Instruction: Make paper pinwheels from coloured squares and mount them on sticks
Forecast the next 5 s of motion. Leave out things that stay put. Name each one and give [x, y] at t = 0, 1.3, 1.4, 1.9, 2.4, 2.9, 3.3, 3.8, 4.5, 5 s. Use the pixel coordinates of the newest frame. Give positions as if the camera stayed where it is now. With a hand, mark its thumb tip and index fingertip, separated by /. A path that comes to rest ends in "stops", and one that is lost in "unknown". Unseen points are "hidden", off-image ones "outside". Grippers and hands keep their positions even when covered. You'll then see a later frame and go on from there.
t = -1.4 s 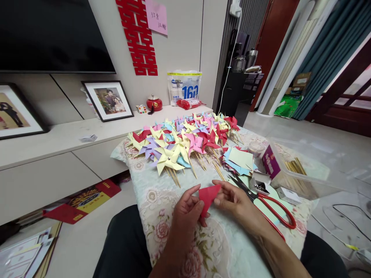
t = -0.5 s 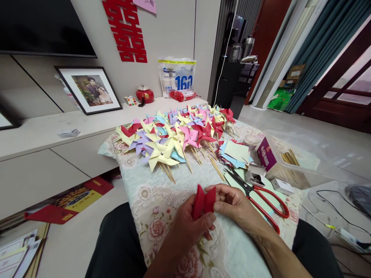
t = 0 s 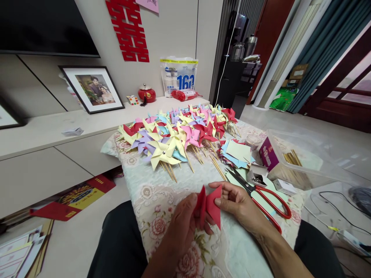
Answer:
red paper square (pinwheel): [208, 205] [211, 203] [211, 201] [212, 198] [215, 202] [212, 202] [211, 201] [209, 200] [214, 204] [216, 200]
left hand: [198, 193]/[211, 208] [209, 203]/[205, 204] [209, 203]/[204, 202] [207, 199]/[204, 195] [205, 198]/[198, 185] [213, 206]/[192, 179] [208, 202]/[198, 185] [203, 197]/[200, 201] [209, 201]/[205, 201] [218, 201]/[218, 192]
right hand: [213, 200]/[209, 188] [215, 203]/[210, 182] [215, 204]/[210, 181] [214, 208]/[208, 183] [215, 200]/[214, 173] [212, 200]/[212, 175] [211, 200]/[209, 178] [209, 202]/[205, 184] [219, 192]/[216, 174] [219, 193]/[219, 172]

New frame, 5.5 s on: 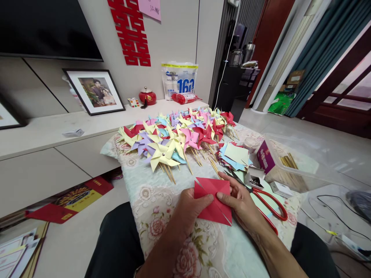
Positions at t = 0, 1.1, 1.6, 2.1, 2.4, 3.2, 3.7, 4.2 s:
red paper square (pinwheel): [213, 200] [205, 190] [212, 200] [215, 214] [216, 190] [212, 184] [203, 184] [206, 186]
left hand: [216, 196]/[217, 191] [207, 188]/[206, 185] [216, 198]/[215, 193] unknown
right hand: [218, 191]/[218, 173] [226, 181]/[216, 177] [227, 183]/[220, 175] [217, 203]/[213, 183] [224, 191]/[222, 177] [224, 188]/[224, 173] [224, 201]/[212, 200] [220, 202]/[217, 205]

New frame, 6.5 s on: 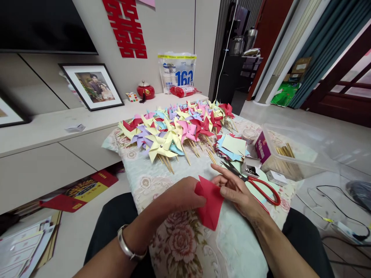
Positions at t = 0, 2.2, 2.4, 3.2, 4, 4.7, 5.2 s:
red paper square (pinwheel): [209, 202] [209, 188] [201, 180] [203, 180] [204, 181] [204, 182] [205, 194]
left hand: [200, 203]/[194, 201] [212, 187]/[210, 191] [204, 179]/[201, 186] [207, 184]/[203, 190] [208, 186]/[207, 191] [207, 187]/[207, 193] [201, 195]/[195, 196]
right hand: [219, 188]/[211, 166] [216, 184]/[218, 162] [218, 187]/[215, 176] [214, 191]/[211, 196] [215, 188]/[215, 195] [214, 190]/[215, 197] [221, 183]/[212, 166]

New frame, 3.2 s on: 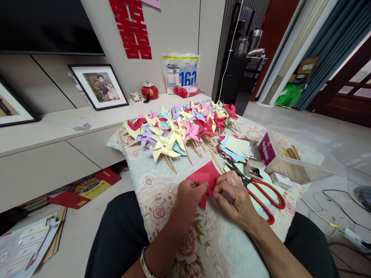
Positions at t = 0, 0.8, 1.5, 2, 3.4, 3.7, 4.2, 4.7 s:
red paper square (pinwheel): [206, 181] [207, 182] [207, 182] [209, 195] [216, 197] [216, 190] [218, 188] [208, 182]
left hand: [210, 184]/[206, 191] [212, 186]/[210, 192] [210, 187]/[210, 194] [204, 196]/[198, 196] [215, 187]/[212, 189] [203, 175]/[208, 179] unknown
right hand: [217, 192]/[215, 197] [219, 189]/[218, 196] [217, 191]/[218, 197] [224, 184]/[216, 167] [218, 198]/[213, 169] [219, 190]/[219, 164] [219, 186]/[222, 162] [223, 185]/[225, 169]

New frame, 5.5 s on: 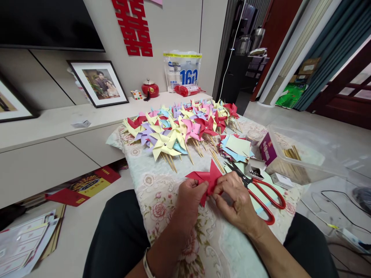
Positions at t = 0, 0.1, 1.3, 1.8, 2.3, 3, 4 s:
red paper square (pinwheel): [208, 181] [209, 181] [209, 184] [210, 183] [210, 199] [214, 200] [218, 188]
left hand: [211, 183]/[207, 190] [212, 184]/[209, 190] [214, 187]/[211, 193] [211, 186]/[209, 190] [201, 194]/[197, 191] [209, 200]/[203, 195] [223, 189]/[225, 188]
right hand: [217, 193]/[215, 198] [218, 191]/[216, 198] [219, 190]/[218, 197] [219, 186]/[219, 187] [219, 192]/[214, 165] [216, 198]/[212, 168] [220, 188]/[222, 162]

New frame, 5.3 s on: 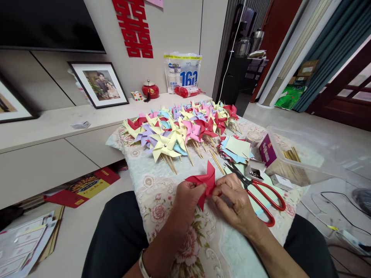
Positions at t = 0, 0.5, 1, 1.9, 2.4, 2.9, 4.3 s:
left hand: [210, 185]/[207, 190] [211, 188]/[210, 191] [211, 189]/[212, 188] [205, 179]/[205, 181] [205, 181]/[206, 181] stops
right hand: [216, 194]/[213, 199] [219, 192]/[217, 199] [219, 193]/[217, 199] [262, 168]/[259, 167] [260, 171]/[259, 178] [257, 171]/[254, 176] [259, 168]/[263, 175]

